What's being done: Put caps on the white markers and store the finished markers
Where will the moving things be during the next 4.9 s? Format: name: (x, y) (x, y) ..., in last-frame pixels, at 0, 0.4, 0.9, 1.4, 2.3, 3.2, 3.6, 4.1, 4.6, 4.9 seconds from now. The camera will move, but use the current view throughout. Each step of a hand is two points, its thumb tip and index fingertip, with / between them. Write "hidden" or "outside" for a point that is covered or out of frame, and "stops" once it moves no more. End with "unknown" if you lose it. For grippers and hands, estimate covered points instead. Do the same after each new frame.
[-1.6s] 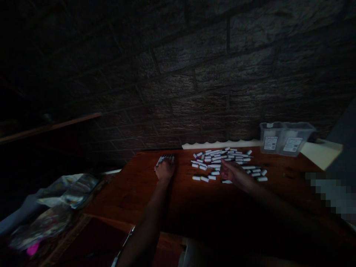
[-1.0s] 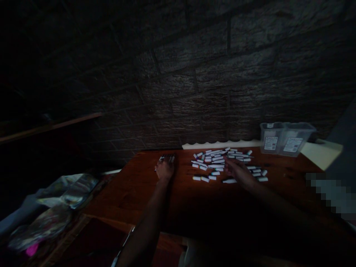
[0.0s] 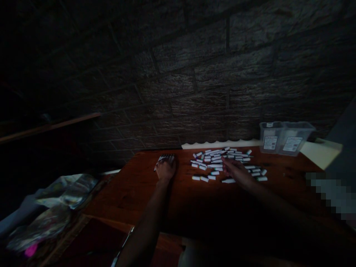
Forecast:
white marker: hidden hidden (217, 165) (220, 164) (198, 161) (183, 162) (186, 169) (190, 167) (182, 165) (180, 163)
left hand: (174, 162)/(169, 161) (177, 158)/(178, 156) (184, 161)/(186, 160) (191, 165)/(191, 170) (196, 161)/(197, 164) (185, 162)/(185, 161) (183, 165)/(190, 164) (188, 168)/(188, 165) (182, 164)/(182, 163) (180, 164)/(179, 164)
right hand: (222, 159)/(224, 169) (222, 165)/(221, 163) (225, 166)/(223, 166) (226, 167)/(223, 164) (211, 169)/(208, 165) (214, 169)/(212, 169) (214, 169)/(213, 171) (214, 170)/(213, 174) stops

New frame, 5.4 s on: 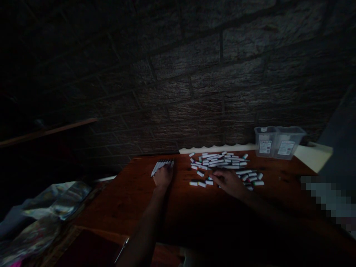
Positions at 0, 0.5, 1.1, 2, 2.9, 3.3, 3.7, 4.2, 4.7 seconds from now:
white marker: (226, 187) (226, 187) (226, 187) (226, 187) (226, 188) (224, 176) (216, 176) stops
left hand: (172, 168)/(170, 169) (171, 168)/(168, 167) (171, 169)/(168, 170) (171, 168)/(169, 167) (190, 173)/(191, 174) (195, 175)/(196, 176) (174, 166)/(174, 165) (170, 168)/(168, 170) (170, 168)/(169, 169)
right hand: (211, 176)/(212, 182) (211, 176)/(213, 182) (212, 177)/(212, 183) (217, 173)/(215, 173) (226, 190)/(225, 189) (219, 168)/(217, 164) (218, 167)/(220, 167) (220, 165)/(221, 164) (220, 165)/(221, 164)

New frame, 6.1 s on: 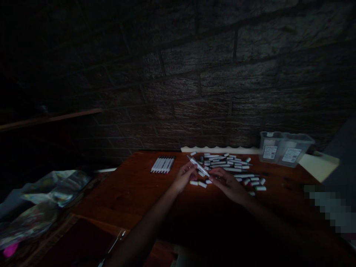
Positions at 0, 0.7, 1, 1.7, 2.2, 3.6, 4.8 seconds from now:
white marker: (199, 167) (182, 165) (182, 165) (181, 169) (182, 166) (174, 163) hidden
white marker: hidden hidden hidden hidden hidden (226, 169) (220, 164)
left hand: (197, 165)/(199, 167) (183, 167)/(181, 166) (181, 166)/(181, 166) (170, 165)/(169, 166) (183, 167)/(181, 167) (175, 164)/(171, 163) (174, 163)/(174, 162)
right hand: (211, 178)/(210, 174) (214, 174)/(213, 176) (214, 174)/(213, 179) (215, 174)/(213, 178) (215, 174)/(213, 179) (235, 168)/(233, 166) (225, 166)/(223, 165)

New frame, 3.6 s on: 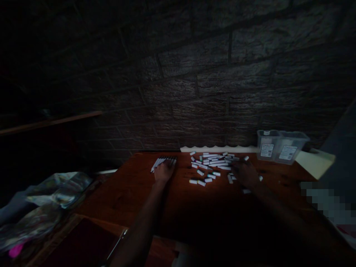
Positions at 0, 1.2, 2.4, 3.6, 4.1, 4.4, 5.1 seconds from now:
white marker: (225, 168) (218, 164) (178, 164) (176, 163) hidden hidden hidden
right hand: (233, 168)/(231, 166) (223, 166)/(221, 165) (216, 170)/(217, 164) (220, 169)/(217, 167) (210, 173)/(207, 174) (209, 175)/(206, 174) (216, 170)/(213, 170)

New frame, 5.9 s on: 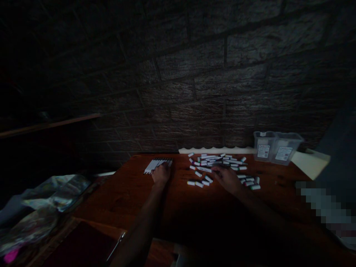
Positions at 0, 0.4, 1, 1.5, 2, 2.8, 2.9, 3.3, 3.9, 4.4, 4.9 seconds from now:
white marker: (205, 169) (201, 166) (181, 160) (174, 164) (172, 164) hidden hidden hidden hidden hidden hidden
white marker: hidden hidden hidden hidden hidden hidden hidden hidden (238, 162) (197, 166) (181, 165)
left hand: (169, 167)/(168, 167) (187, 164)/(187, 160) (181, 163)/(181, 162) (174, 166)/(172, 168) (171, 168)/(171, 168) (172, 168)/(171, 167) (171, 168)/(171, 167) (171, 168)/(171, 167) (177, 164)/(178, 164) (196, 167)/(198, 166) (183, 165)/(180, 166)
right hand: (214, 172)/(210, 171) (214, 167)/(212, 165) (212, 169)/(215, 158) (212, 170)/(213, 165) (215, 169)/(213, 167) (230, 175)/(226, 176) (229, 175)/(225, 177) (228, 174)/(223, 173) (227, 158)/(227, 156) (204, 175)/(203, 172) (208, 174)/(206, 174)

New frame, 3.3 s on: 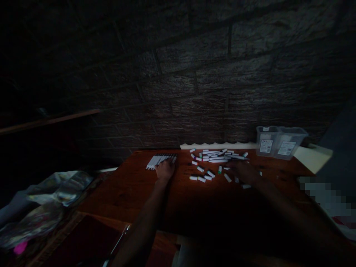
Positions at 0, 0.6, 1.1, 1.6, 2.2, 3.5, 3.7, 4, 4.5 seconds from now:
white marker: hidden (241, 157) (199, 161) (182, 161) (177, 161) stops
left hand: (173, 163)/(172, 162) (178, 159)/(179, 159) (198, 162)/(200, 161) (184, 161)/(182, 161) (178, 161)/(175, 164) (159, 155)/(160, 156) (171, 158)/(170, 158) (176, 161)/(175, 162) (175, 163)/(175, 163)
right hand: (230, 169)/(225, 168) (230, 153)/(229, 151) (206, 170)/(205, 167) (211, 169)/(209, 169) (212, 168)/(211, 171) (214, 167)/(213, 170) (214, 168)/(213, 171) (217, 165)/(215, 167) (228, 161)/(224, 158)

